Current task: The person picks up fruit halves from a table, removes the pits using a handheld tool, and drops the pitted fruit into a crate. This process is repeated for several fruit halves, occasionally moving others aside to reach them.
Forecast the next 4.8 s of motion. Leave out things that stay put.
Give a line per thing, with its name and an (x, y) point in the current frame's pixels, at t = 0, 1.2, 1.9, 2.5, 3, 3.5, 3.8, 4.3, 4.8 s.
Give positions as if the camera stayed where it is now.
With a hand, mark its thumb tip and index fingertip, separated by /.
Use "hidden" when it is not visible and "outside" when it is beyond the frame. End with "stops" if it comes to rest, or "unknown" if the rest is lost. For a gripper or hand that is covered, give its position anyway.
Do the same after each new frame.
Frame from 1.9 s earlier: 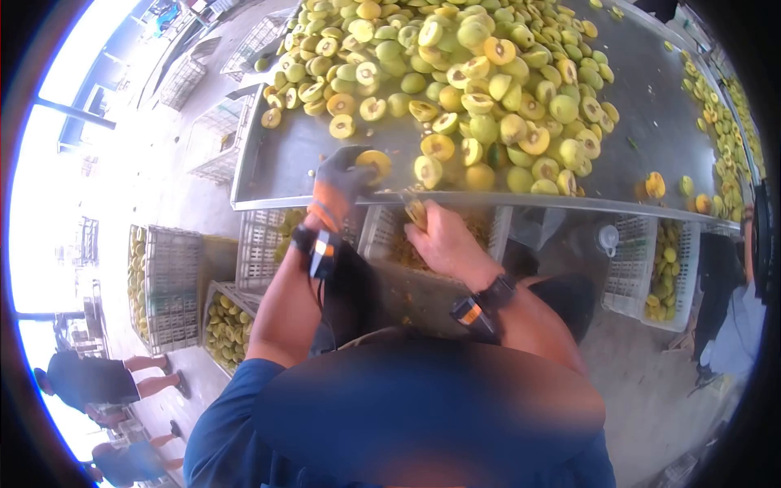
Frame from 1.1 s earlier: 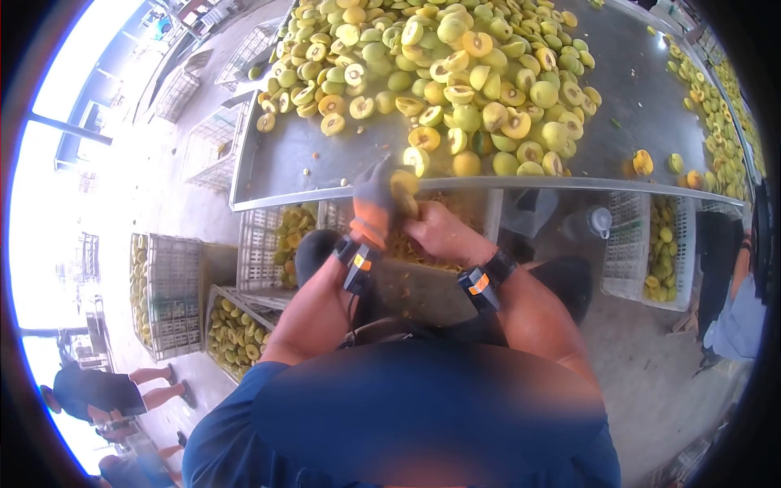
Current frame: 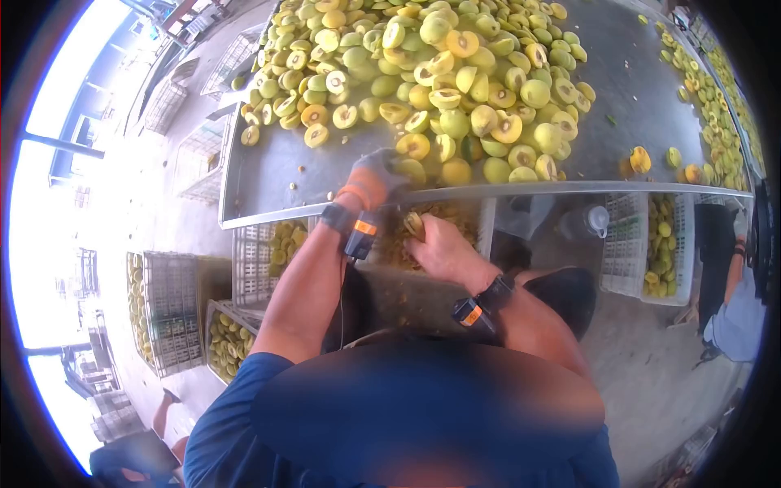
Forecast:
pitting tool with yellowish handle: (414, 224) (419, 219) (398, 249) (412, 239) (441, 189) (428, 212) (414, 233) (407, 250) (410, 240)
pale yellow-green fruit half: (410, 172) (408, 196) (391, 216) hidden hidden hidden hidden hidden hidden
golden yellow fruit half: (412, 146) (412, 146) (412, 146) (412, 146) (422, 156) (415, 188) (412, 204) (383, 202) hidden
left hand: (405, 178)/(399, 158) (397, 189)/(406, 170) (390, 204)/(393, 186) (338, 166)/(335, 156) (424, 163)/(418, 153) (410, 186)/(409, 163) (398, 197)/(403, 171) (383, 201)/(379, 182) (267, 199)/(263, 194)
right hand: (408, 239)/(418, 232) (406, 234)/(398, 228) (390, 277)/(401, 281) (410, 258)/(417, 256) (434, 203)/(441, 200) (416, 229)/(425, 246) (403, 254)/(411, 259) (405, 275)/(417, 282) (414, 257)/(424, 250)

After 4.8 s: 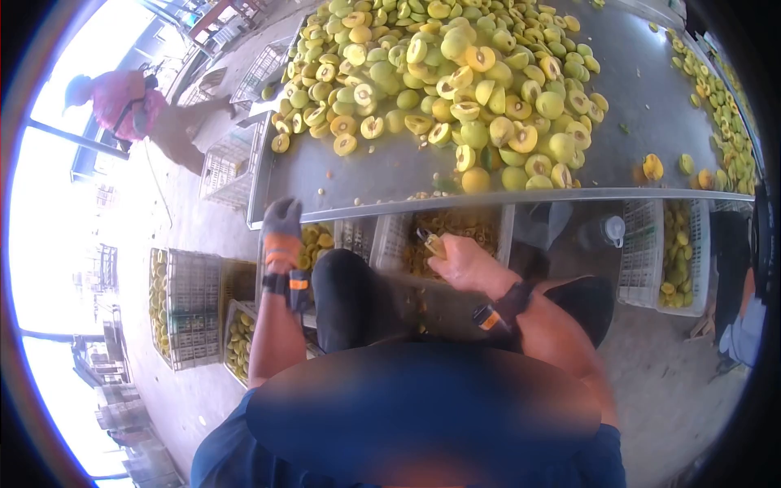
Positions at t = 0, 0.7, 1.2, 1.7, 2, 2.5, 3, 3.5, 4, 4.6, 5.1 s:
pitting tool with yellowish handle: (432, 243) (450, 193) (452, 193) (451, 188) (445, 203) (428, 232) (412, 258) (433, 252) (416, 230) (437, 194) (439, 218)
yellow-green fruit half: (419, 123) (417, 123) (425, 122) (440, 167) (440, 182) (428, 209) (365, 229) hidden hidden hidden hidden
yellow fruit half: (344, 144) (344, 144) (344, 144) (344, 144) (344, 144) (344, 144) (344, 144) (344, 144) (354, 150) (419, 209) (421, 196)
left hand: (297, 201)/(293, 196) (401, 139)/(398, 130) (424, 126)/(411, 115) (433, 176)/(435, 158) (432, 185)/(435, 166) (425, 205)/(425, 172) (376, 219)/(366, 194) (287, 237)/(281, 230) (354, 152)/(348, 147) (406, 211)/(412, 195) (409, 198)/(418, 190)
right hand: (435, 258)/(445, 253) (444, 211)/(453, 204) (447, 206)/(458, 201) (447, 202)/(452, 193) (438, 219)/(437, 222) (419, 253)/(425, 257) (408, 278)/(415, 280) (429, 267)/(442, 259) (416, 243)/(427, 236) (425, 207)/(430, 201) (431, 233)/(428, 226)

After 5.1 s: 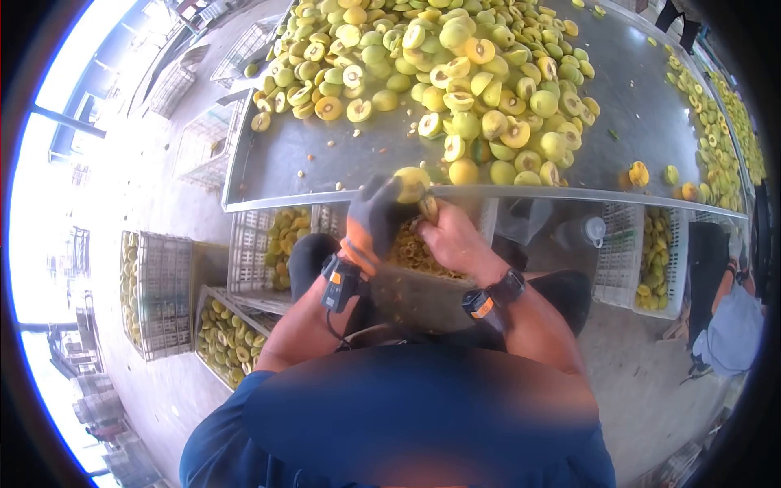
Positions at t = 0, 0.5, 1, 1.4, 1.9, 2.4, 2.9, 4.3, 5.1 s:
pitting tool with yellowish handle: (428, 207) (425, 200) (426, 196) (428, 203) (432, 204) (433, 201) (429, 210) (398, 249) (417, 228)
yellow fruit half: (411, 184) (410, 183) (410, 183) (412, 183) (417, 184) (406, 184) (416, 185) (403, 211) hidden
left hand: (400, 185)/(408, 178) (398, 183)/(404, 173) (396, 180)/(398, 173) (394, 177)/(402, 172) (403, 183)/(407, 170) (391, 183)/(399, 164) (403, 190)/(410, 168) (403, 192)/(406, 176) (338, 133)/(330, 120)
right hand: (420, 223)/(416, 215) (421, 216)/(418, 201) (421, 214)/(421, 206) (420, 222)/(416, 210) (425, 217)/(421, 208) (423, 213)/(428, 198) (416, 240)/(411, 233) (397, 269)/(391, 250) (423, 244)/(428, 237)

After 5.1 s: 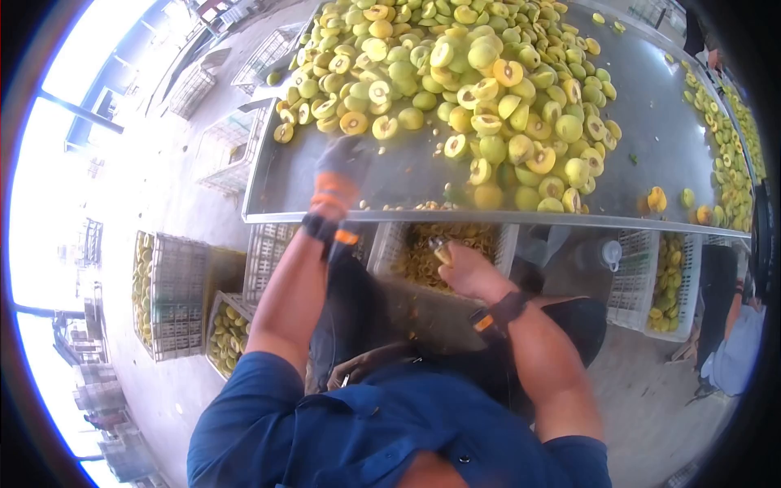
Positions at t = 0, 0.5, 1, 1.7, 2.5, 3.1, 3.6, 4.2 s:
pitting tool with yellowish handle: (441, 251) (451, 229) (472, 213) (447, 235) (432, 272) (439, 259) (458, 211) (446, 236)
green fruit half: (411, 118) (426, 119) (453, 191) (439, 212) (340, 222) hidden hidden hidden
pale yellow-green fruit half: (384, 127) (384, 127) (384, 127) (384, 127) (384, 127) (388, 126) (446, 188) (441, 219)
left hand: (365, 152)/(357, 137) (421, 121)/(424, 110) (436, 201)/(450, 173) (440, 204)/(439, 181) (341, 210)/(336, 196) (385, 129)/(377, 121) (443, 196)/(441, 176) (435, 198)/(435, 184)
right hand: (446, 268)/(451, 260) (444, 243)/(450, 234) (458, 236)/(455, 239) (437, 249)/(435, 251) (428, 292)/(437, 298) (441, 271)/(449, 267) (455, 224)/(462, 218) (437, 255)/(436, 246)

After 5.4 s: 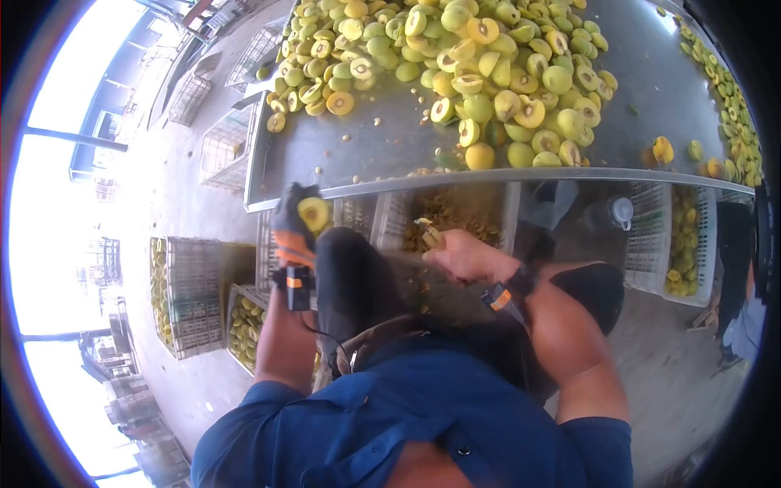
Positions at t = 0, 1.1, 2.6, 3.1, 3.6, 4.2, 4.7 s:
pitting tool with yellowish handle: (431, 235) (444, 221) (459, 177) (455, 189) (441, 208) (444, 236) (446, 206)
yellow-green fruit half: (442, 111) (442, 111) (443, 148) (441, 166) (436, 182) (355, 201) hidden
left hand: (309, 199)/(309, 186) (296, 202)/(293, 197) (441, 150)/(439, 142) (430, 171)/(429, 157) (430, 169)/(431, 150) (356, 186)/(357, 177) (430, 136)/(422, 124)
right hand: (429, 254)/(440, 262) (464, 233)/(465, 226) (457, 194)/(459, 182) (444, 211)/(441, 208) (430, 228)/(429, 234) (436, 258)/(449, 265) (438, 224)/(443, 219)

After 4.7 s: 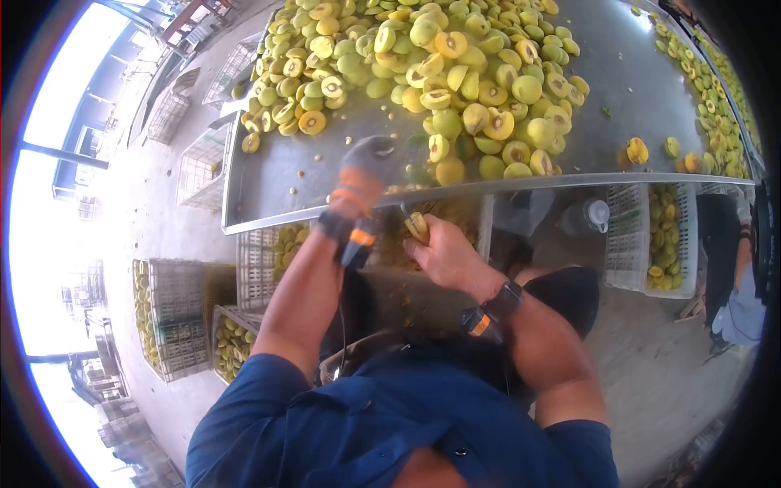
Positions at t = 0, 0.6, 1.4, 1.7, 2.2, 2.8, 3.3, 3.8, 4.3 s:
pitting tool with yellowish handle: (416, 224) (437, 199) (431, 200) (421, 213) (410, 241) (414, 250) (414, 218) (427, 197) (421, 210)
yellow-green fruit half: (438, 148) (429, 156) (420, 182) (412, 193) (413, 216) hidden hidden hidden hidden
round green fruit half: (447, 122) (447, 122) (447, 122) (447, 122) (447, 122) (447, 122) (403, 115) (403, 176) (407, 194)
left hand: (400, 154)/(392, 142) (425, 159)/(418, 149) (414, 184)/(412, 169) (403, 189)/(402, 167) (407, 209)/(411, 189) (282, 224)/(280, 226) (404, 127)/(399, 105) (381, 172)/(402, 157) (393, 188)/(404, 173)
right hand: (409, 243)/(414, 237) (432, 215)/(439, 208) (425, 220)/(429, 212) (416, 234)/(416, 243) (403, 265)/(407, 271) (419, 266)/(428, 260) (415, 232)/(423, 227) (415, 221)/(414, 219) (409, 226)/(406, 223)

